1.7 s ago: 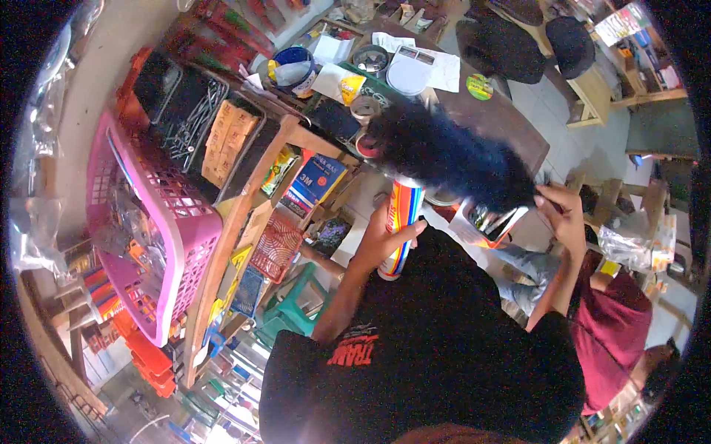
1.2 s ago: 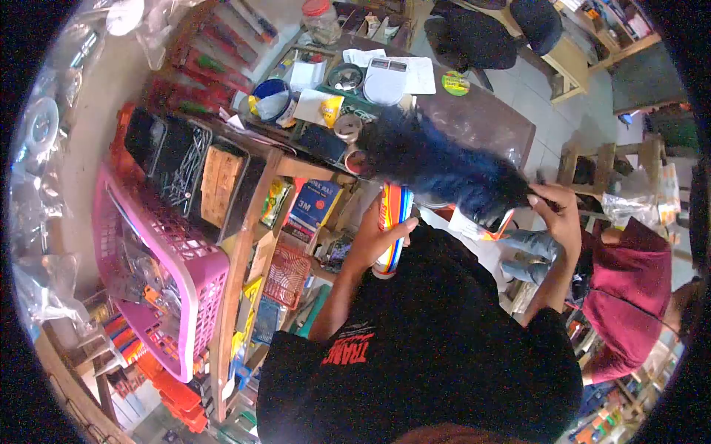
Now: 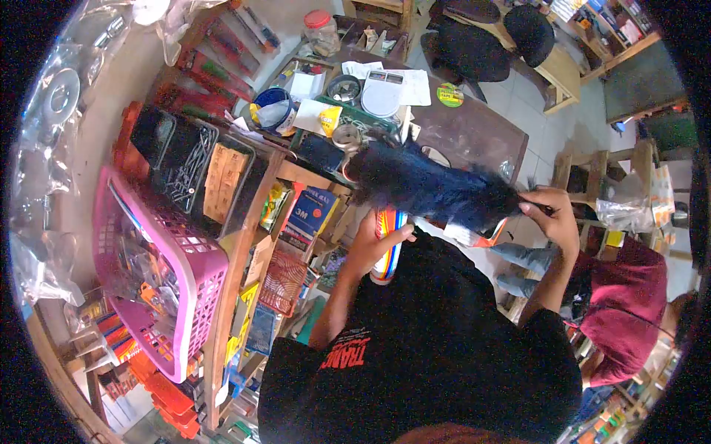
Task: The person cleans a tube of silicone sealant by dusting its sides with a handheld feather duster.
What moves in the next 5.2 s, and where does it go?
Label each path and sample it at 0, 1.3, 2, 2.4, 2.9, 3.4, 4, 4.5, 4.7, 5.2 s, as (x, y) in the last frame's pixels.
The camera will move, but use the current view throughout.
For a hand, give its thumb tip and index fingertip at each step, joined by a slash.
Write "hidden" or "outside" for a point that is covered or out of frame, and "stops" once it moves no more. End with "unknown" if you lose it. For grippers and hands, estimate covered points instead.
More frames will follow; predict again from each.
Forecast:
white silicone sealant tube: (388, 231) (368, 243) (343, 293) (363, 336) (332, 345) (353, 299) (451, 266) (432, 244) (424, 246) (421, 245)
black and blue feather duster: (440, 189) (421, 142) (341, 305) (332, 309) (318, 285) (361, 210) (501, 174) (472, 159) (460, 149) (457, 156)
left hand: (409, 230)/(403, 207) (376, 247)/(372, 224) (347, 307)/(370, 299) (338, 332)/(343, 310) (338, 346)/(332, 325) (362, 309)/(366, 286) (441, 249)/(476, 248) (405, 222)/(437, 213) (400, 221)/(447, 220) (394, 222)/(425, 214)
right hand: (526, 206)/(527, 190) (500, 199)/(503, 183) (438, 271)/(435, 272) (429, 270)/(421, 261) (417, 251)/(414, 234) (496, 227)/(482, 202) (591, 231)/(587, 214) (581, 209)/(575, 193) (573, 209)/(566, 193) (568, 211)/(559, 196)

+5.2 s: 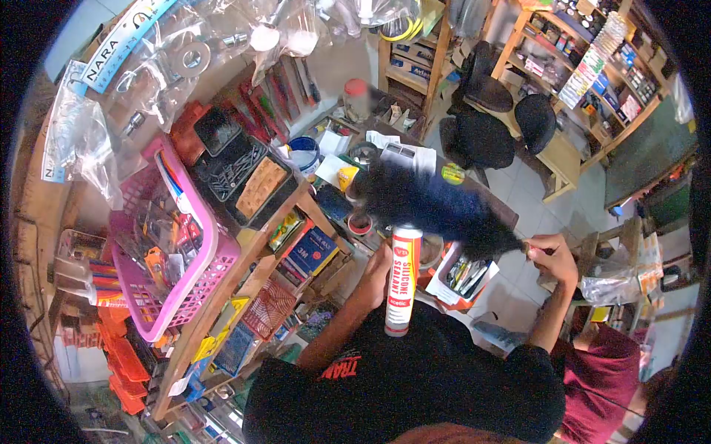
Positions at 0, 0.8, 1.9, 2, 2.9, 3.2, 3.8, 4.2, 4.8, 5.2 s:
white silicone sealant tube: (402, 273) (398, 275) (381, 294) (381, 288) (314, 287) (258, 295) (266, 309) (281, 317) (284, 338) (283, 337)
black and blue feather duster: (441, 209) (440, 208) (413, 234) (414, 211) (340, 240) (387, 249) (370, 267) (380, 271) (389, 277) (386, 272)
left hand: (383, 249)/(409, 251) (378, 255)/(395, 252) (355, 268)/(387, 262) (355, 268)/(387, 262) (332, 292)/(325, 280) (281, 302)/(252, 280) (284, 316)/(259, 295) (301, 337)/(283, 298) (286, 369)/(304, 336) (291, 367)/(302, 343)
right hand: (530, 255)/(524, 245) (532, 249)/(526, 238) (507, 238)/(500, 228) (507, 238)/(500, 228) (427, 266)/(429, 260) (485, 249)/(486, 240) (446, 249)/(443, 240) (453, 251)/(462, 243) (464, 241)/(471, 234) (470, 240)/(467, 231)

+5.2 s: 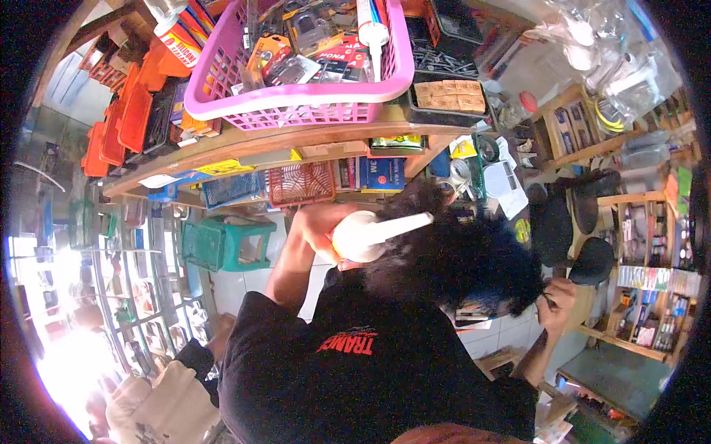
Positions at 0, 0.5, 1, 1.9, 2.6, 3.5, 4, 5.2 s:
white silicone sealant tube: (357, 236) (376, 251) (384, 266) (392, 181) (411, 177) (393, 192) (408, 277) (361, 263)
black and blue feather duster: (461, 258) (458, 273) (457, 254) (472, 252) (433, 236) (441, 223) (445, 258) (408, 245)
left hand: (340, 273)/(368, 257) (357, 278)/(373, 270) (365, 282)/(374, 273) (406, 201)/(386, 168) (394, 202)/(388, 174) (403, 202)/(389, 171) (391, 297)/(422, 265) (341, 218)/(378, 222)
right hand: (537, 298)/(544, 291) (517, 311)/(530, 311) (510, 313)/(529, 316) (514, 310)/(521, 316) (490, 297)/(500, 314) (480, 295)/(490, 313) (495, 312)/(509, 319) (467, 299)/(465, 291)

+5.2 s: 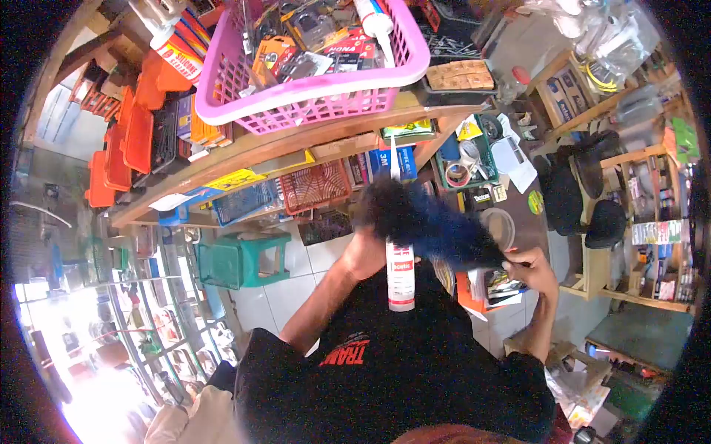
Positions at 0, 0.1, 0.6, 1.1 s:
white silicone sealant tube: (399, 251) (393, 229) (371, 250) (370, 242)
black and blue feather duster: (439, 228) (427, 258) (419, 208) (408, 278)
left hand: (373, 208)/(409, 207) (367, 213)/(398, 211) (345, 219)/(374, 211) (348, 223)/(377, 222)
right hand: (504, 271)/(501, 264) (504, 283)/(497, 273) (493, 250)/(492, 246) (485, 264)/(484, 262)

